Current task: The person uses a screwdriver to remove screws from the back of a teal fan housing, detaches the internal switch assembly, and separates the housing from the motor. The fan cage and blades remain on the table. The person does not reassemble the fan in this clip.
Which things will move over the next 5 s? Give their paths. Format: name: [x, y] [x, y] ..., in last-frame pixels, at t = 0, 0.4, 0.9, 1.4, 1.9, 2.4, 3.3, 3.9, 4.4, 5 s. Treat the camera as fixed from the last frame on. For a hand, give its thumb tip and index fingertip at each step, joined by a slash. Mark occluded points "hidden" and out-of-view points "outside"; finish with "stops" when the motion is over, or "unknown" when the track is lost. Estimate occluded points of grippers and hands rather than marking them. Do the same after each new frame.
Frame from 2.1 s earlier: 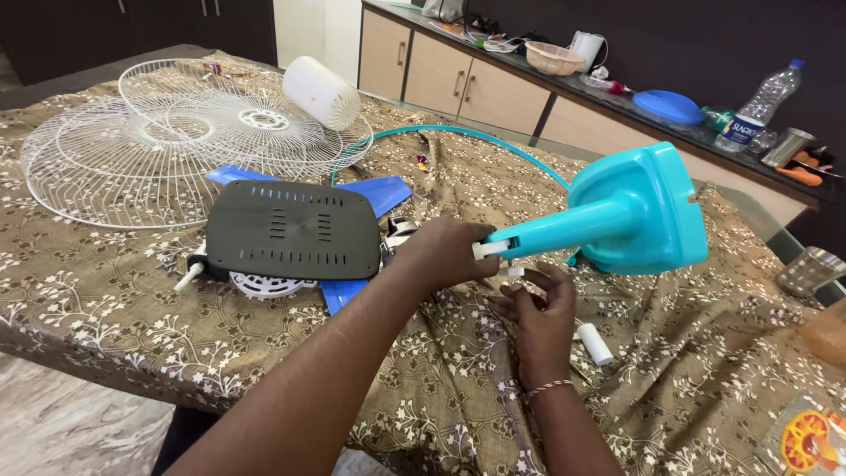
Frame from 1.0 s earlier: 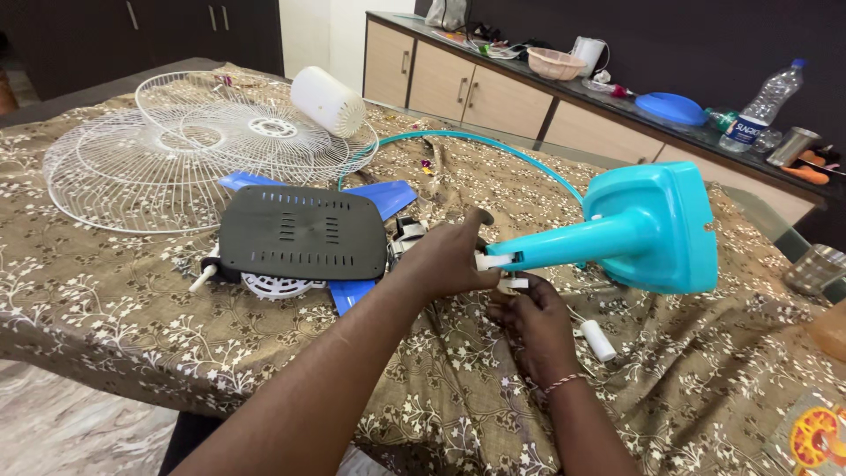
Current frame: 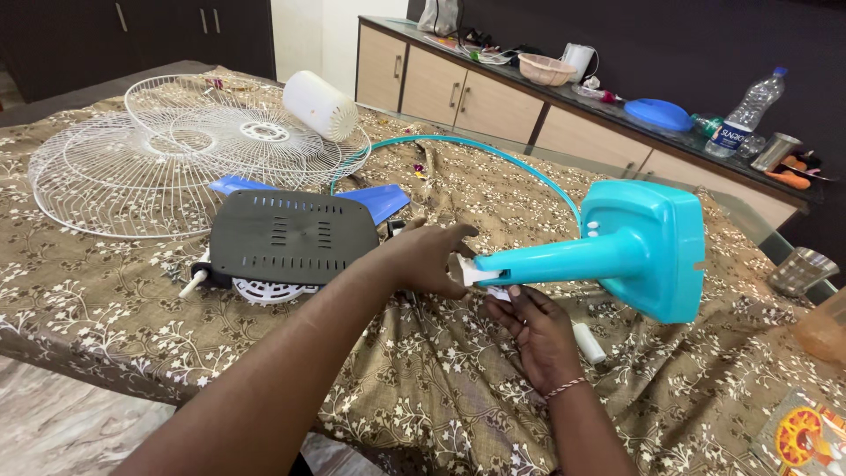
teal fan stand housing: [615, 254] [619, 261] [626, 280] [621, 278] [626, 271] [626, 268] [616, 259] stops
left hand: [459, 292]/[472, 232] [451, 298]/[466, 240] [476, 310]/[472, 252] [474, 315]/[483, 262] [467, 317]/[475, 248] [463, 322]/[473, 251] [470, 298]/[468, 242] stops
right hand: [513, 290]/[506, 287] [504, 299]/[505, 288] [493, 309]/[499, 295] [502, 307]/[507, 294] [508, 312]/[512, 293] [508, 314]/[512, 300] [513, 306]/[505, 289] [516, 300]/[517, 286] stops

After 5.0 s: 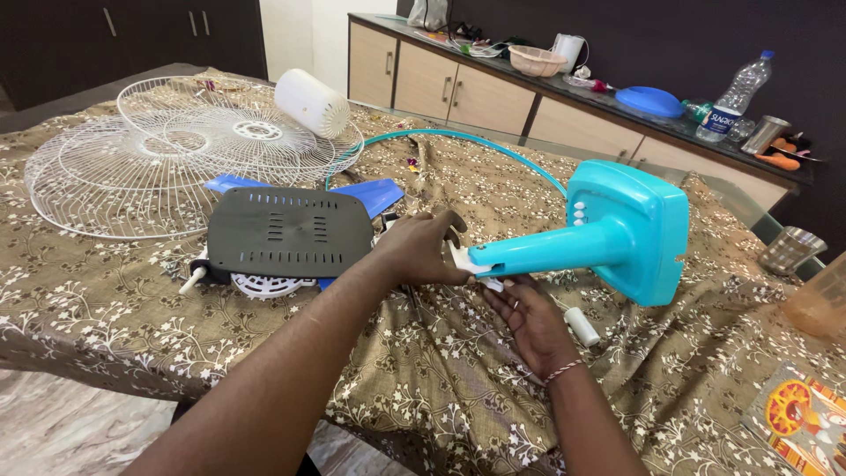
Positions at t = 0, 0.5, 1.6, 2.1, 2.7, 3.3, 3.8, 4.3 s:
right hand: [512, 283]/[500, 268] [491, 291]/[492, 271] [500, 286]/[494, 281] [487, 287]/[495, 285] [504, 283]/[501, 283] [504, 288]/[493, 272] [484, 290]/[488, 280] [521, 280]/[513, 281]

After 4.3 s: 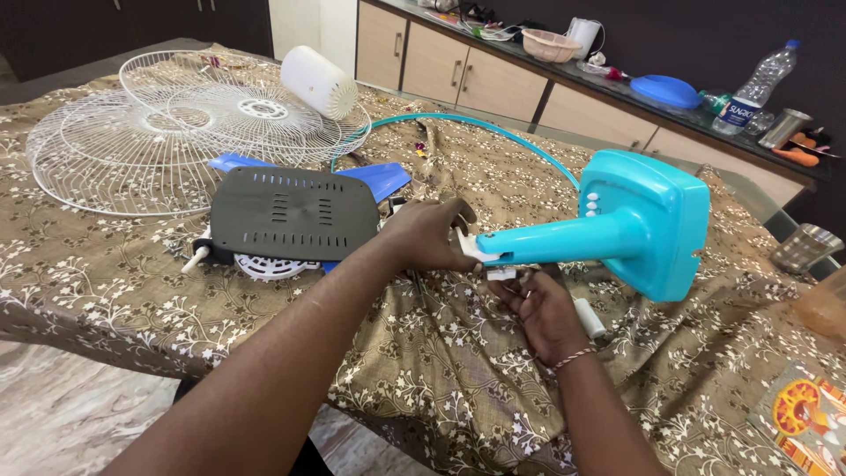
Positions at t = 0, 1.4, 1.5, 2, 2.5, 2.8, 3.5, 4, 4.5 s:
teal fan stand housing: [617, 233] [615, 236] [618, 238] [617, 242] [616, 240] [614, 241] [617, 245] stops
metal fan motor: [398, 209] [397, 212] [398, 210] [397, 218] [405, 235] stops
small white plastic knob: [501, 274] [495, 298] [500, 298] [502, 304] [504, 309] [508, 307] [509, 308] [445, 252] [204, 208]
left hand: [472, 271]/[465, 219] [471, 272]/[463, 223] [471, 277]/[464, 229] [472, 279]/[469, 228] [497, 318]/[503, 278] [482, 304]/[500, 277] [482, 301]/[488, 287] [434, 258]/[426, 251] [199, 224]/[186, 233]
right hand: [527, 270]/[518, 271] [480, 313]/[472, 286] [484, 304]/[475, 283] [487, 299]/[480, 282] [499, 287]/[491, 278] [504, 284]/[495, 274] [503, 285]/[491, 272] [514, 276]/[491, 280] [511, 276]/[489, 280]

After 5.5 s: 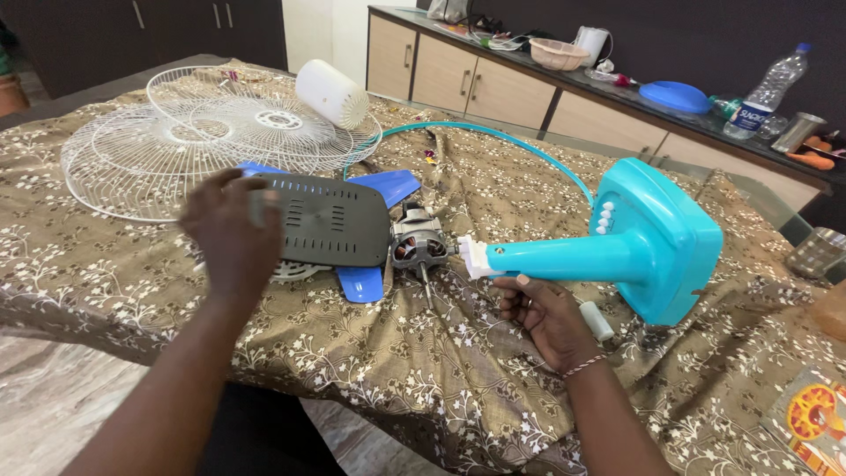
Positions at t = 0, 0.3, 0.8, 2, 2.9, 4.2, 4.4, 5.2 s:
teal fan stand housing: [629, 254] [630, 255] [633, 254] [655, 245] [638, 231] stops
metal fan motor: [419, 241] [419, 241] [435, 237] [430, 214] [431, 218] [440, 223] [439, 221] [424, 221]
left hand: [270, 199]/[262, 191] [380, 223]/[372, 198] [449, 269]/[447, 211] [437, 250]/[434, 212] [440, 252]/[420, 205] [440, 268]/[433, 216] [441, 269]/[431, 215] [375, 272]/[390, 213]
right hand: [523, 279]/[501, 284] [524, 281]/[504, 284] [529, 264]/[508, 299] [577, 252]/[564, 264] [571, 251]/[562, 262] [487, 262]/[488, 259] [464, 275]/[472, 242] [436, 286]/[433, 268]

